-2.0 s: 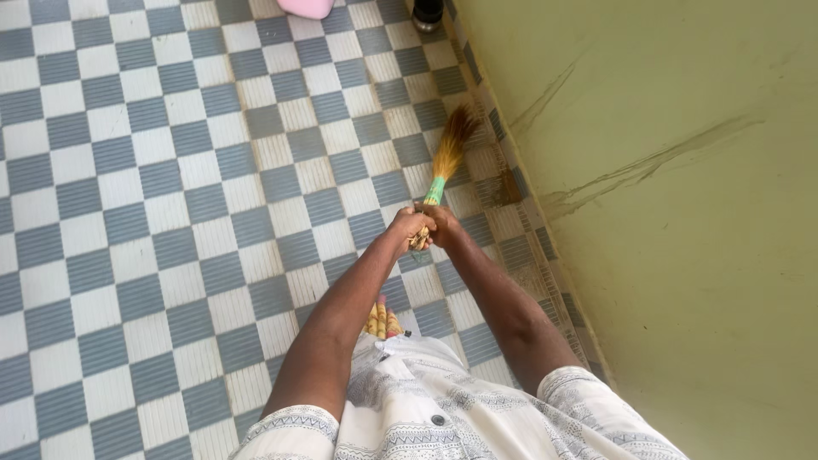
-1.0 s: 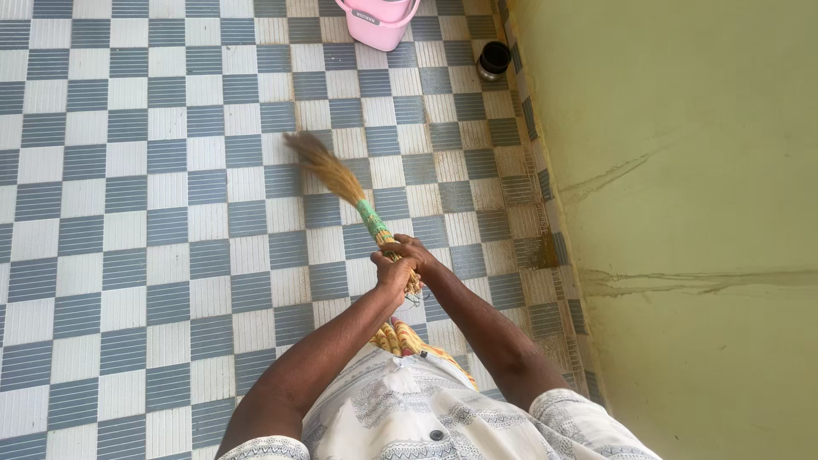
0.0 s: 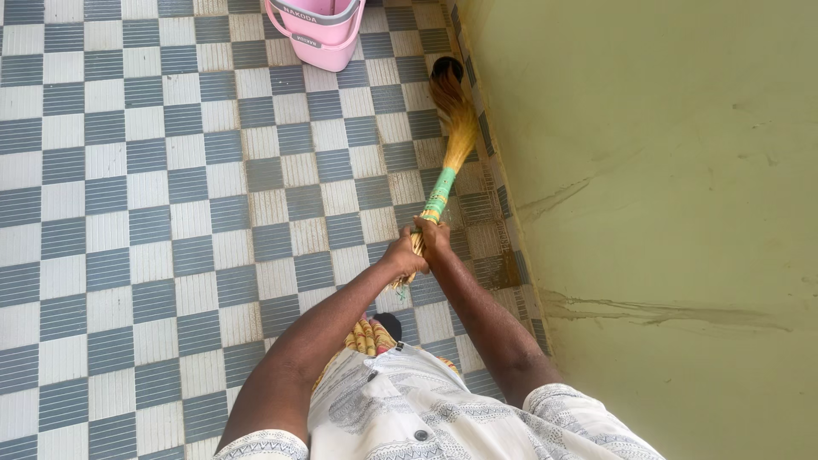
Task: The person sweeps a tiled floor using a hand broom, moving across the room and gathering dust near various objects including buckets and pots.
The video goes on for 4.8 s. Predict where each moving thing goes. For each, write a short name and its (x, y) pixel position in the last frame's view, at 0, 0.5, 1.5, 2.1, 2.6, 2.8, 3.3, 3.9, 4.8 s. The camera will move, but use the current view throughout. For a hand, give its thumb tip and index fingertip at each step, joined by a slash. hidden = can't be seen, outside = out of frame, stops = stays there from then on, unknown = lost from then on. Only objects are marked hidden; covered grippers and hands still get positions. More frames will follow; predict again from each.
grass broom with green-wrapped handle: (446, 179) (422, 201) (370, 188) (338, 225) (275, 235) (285, 221) (321, 239) (187, 315) (274, 253)
left hand: (424, 274)/(412, 232) (414, 258)/(401, 232) (388, 262)/(359, 234) (368, 274)/(347, 271) (337, 272)/(307, 275) (348, 278)/(312, 269) (344, 299)/(323, 286) (254, 342)/(219, 346) (272, 339)/(255, 302)
right hand: (418, 220)/(425, 226) (393, 225)/(395, 237) (362, 221)/(366, 221) (335, 261)/(349, 265) (295, 264)/(304, 264) (305, 257)/(309, 257) (313, 269)/(320, 276) (209, 338)/(226, 334) (257, 287)/(282, 281)

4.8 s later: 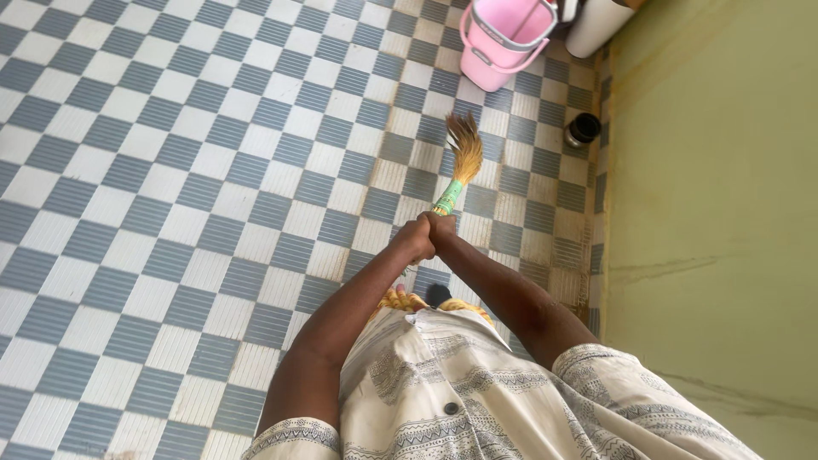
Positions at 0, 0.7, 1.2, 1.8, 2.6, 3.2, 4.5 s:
grass broom with green-wrapped handle: (452, 190) (491, 193) (471, 156) (427, 109) (455, 107) (405, 89) (423, 79)
left hand: (429, 255)/(421, 223) (460, 238)/(464, 217) (460, 199)/(448, 186) (437, 158)/(412, 142) (449, 164)/(433, 152) (416, 141)/(402, 138) (439, 128)/(425, 124)
right hand: (419, 214)/(434, 221) (441, 201)/(448, 210) (431, 172)/(437, 181) (407, 141)/(414, 148) (438, 141)/(445, 143) (397, 128)/(406, 128) (421, 115)/(425, 117)

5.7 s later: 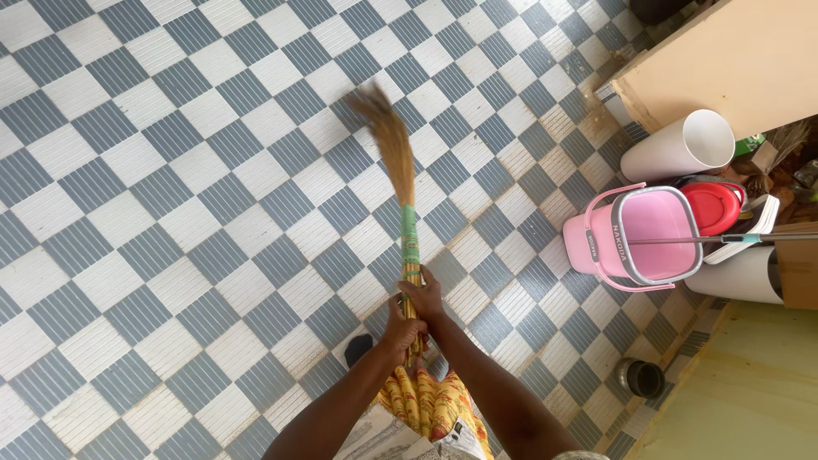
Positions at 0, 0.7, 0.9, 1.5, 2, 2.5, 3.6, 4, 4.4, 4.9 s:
grass broom with green-wrapped handle: (408, 216) (455, 208) (437, 190) (505, 163) (559, 196) (519, 160) (577, 155) (530, 111) (496, 71) (564, 73)
left hand: (427, 327)/(404, 296) (446, 277)/(437, 261) (447, 268)/(433, 251) (511, 264)/(489, 235) (539, 255)/(526, 236) (525, 234)/(503, 217) (562, 197)/(548, 185) (529, 167)/(513, 157) (522, 140)/(497, 131) (549, 139)/(535, 124)
right hand: (401, 282)/(409, 268) (430, 247)/(434, 247) (421, 241)/(428, 238) (491, 224)/(497, 212) (529, 228)/(531, 230) (498, 210)/(500, 208) (551, 178)/(547, 183) (510, 150)/(512, 156) (492, 119)/(493, 121) (540, 116)/(544, 120)

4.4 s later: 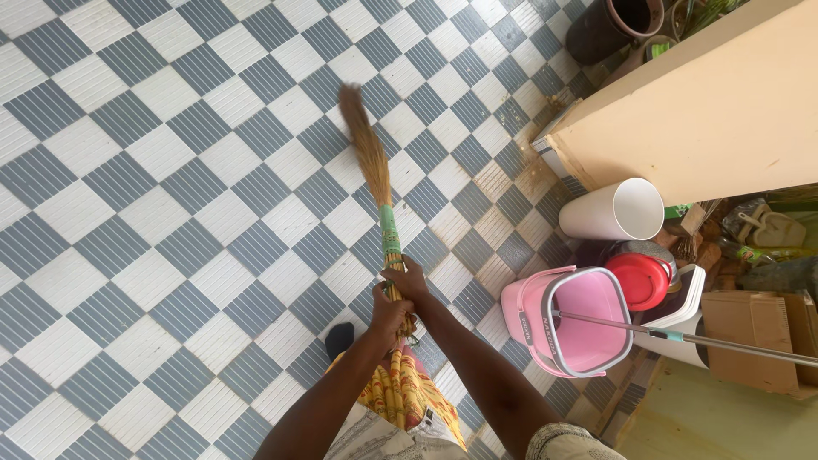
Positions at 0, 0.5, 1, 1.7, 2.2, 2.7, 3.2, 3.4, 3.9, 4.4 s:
grass broom with green-wrapped handle: (386, 212) (465, 210) (462, 214) (446, 144) (524, 158) (489, 135) (468, 107) (492, 96) (522, 121) (467, 82)
left hand: (414, 306)/(391, 283) (446, 302)/(435, 271) (452, 273)/(442, 253) (478, 241)/(450, 219) (511, 218)/(498, 196) (502, 208)/(479, 191) (513, 195)/(482, 179) (521, 194)/(493, 172) (513, 177)/(498, 162) (476, 150)/(458, 140)
right hand: (383, 270)/(388, 263) (440, 259)/(448, 256) (437, 250)/(437, 239) (450, 205)/(451, 196) (499, 193)/(500, 194) (478, 182)/(478, 182) (481, 168)/(477, 157) (493, 163)/(498, 152) (502, 152)/(502, 156) (456, 127)/(461, 129)

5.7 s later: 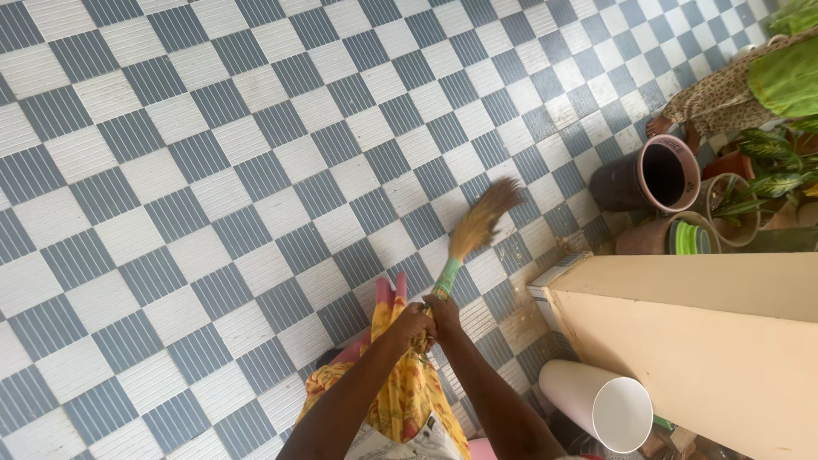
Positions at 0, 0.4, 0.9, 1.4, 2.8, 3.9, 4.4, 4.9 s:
grass broom with green-wrapped handle: (452, 263) (427, 214) (410, 182) (507, 193) (505, 143) (395, 69) (427, 55) (383, 58)
left hand: (436, 329)/(431, 306) (430, 297)/(414, 275) (450, 274)/(423, 253) (497, 268)/(483, 245) (517, 222)/(496, 200) (453, 136)/(426, 134) (450, 128)/(429, 119) (411, 110)/(393, 110)
right hand: (428, 295)/(429, 295) (411, 266)/(417, 261) (416, 245)/(418, 231) (487, 234)/(488, 233) (495, 189)/(494, 186) (413, 123)/(412, 120) (426, 105)/(428, 105) (383, 94)/(389, 102)

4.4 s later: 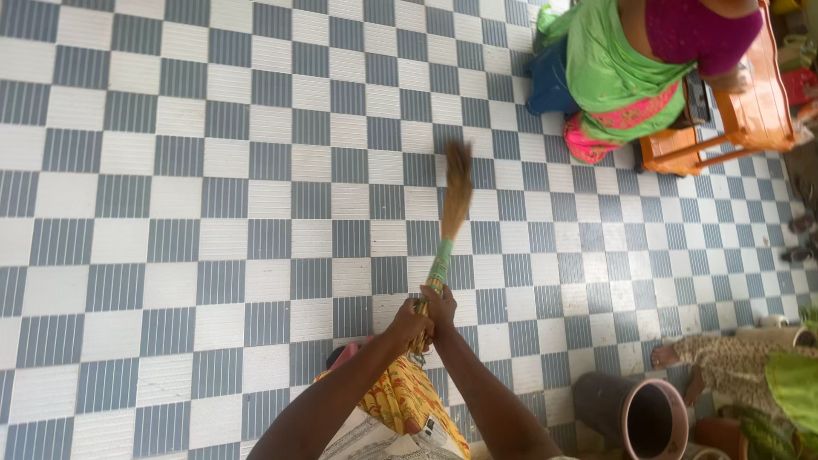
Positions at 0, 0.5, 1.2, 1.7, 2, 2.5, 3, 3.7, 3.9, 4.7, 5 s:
grass broom with green-wrapped handle: (445, 247) (407, 226) (462, 166) (447, 172) (404, 162) (384, 166) (424, 228) (427, 242) (438, 256) (386, 203) (406, 168)
left hand: (431, 330)/(421, 303) (407, 288)/(395, 273) (471, 254)/(451, 231) (460, 237)/(442, 223) (441, 228)/(416, 221) (441, 240)/(411, 230) (458, 274)/(448, 272) (480, 303)/(451, 293) (478, 314)/(455, 306) (460, 242)/(429, 248) (484, 214)/(452, 219)
right hand: (424, 289)/(428, 285) (391, 257)/(395, 262) (451, 218)/(454, 210) (440, 212)/(441, 212) (409, 209)/(412, 205) (406, 219)/(403, 206) (425, 262)/(423, 262) (442, 283)/(438, 276) (438, 296)/(436, 293) (413, 244)/(404, 234) (438, 214)/(429, 206)

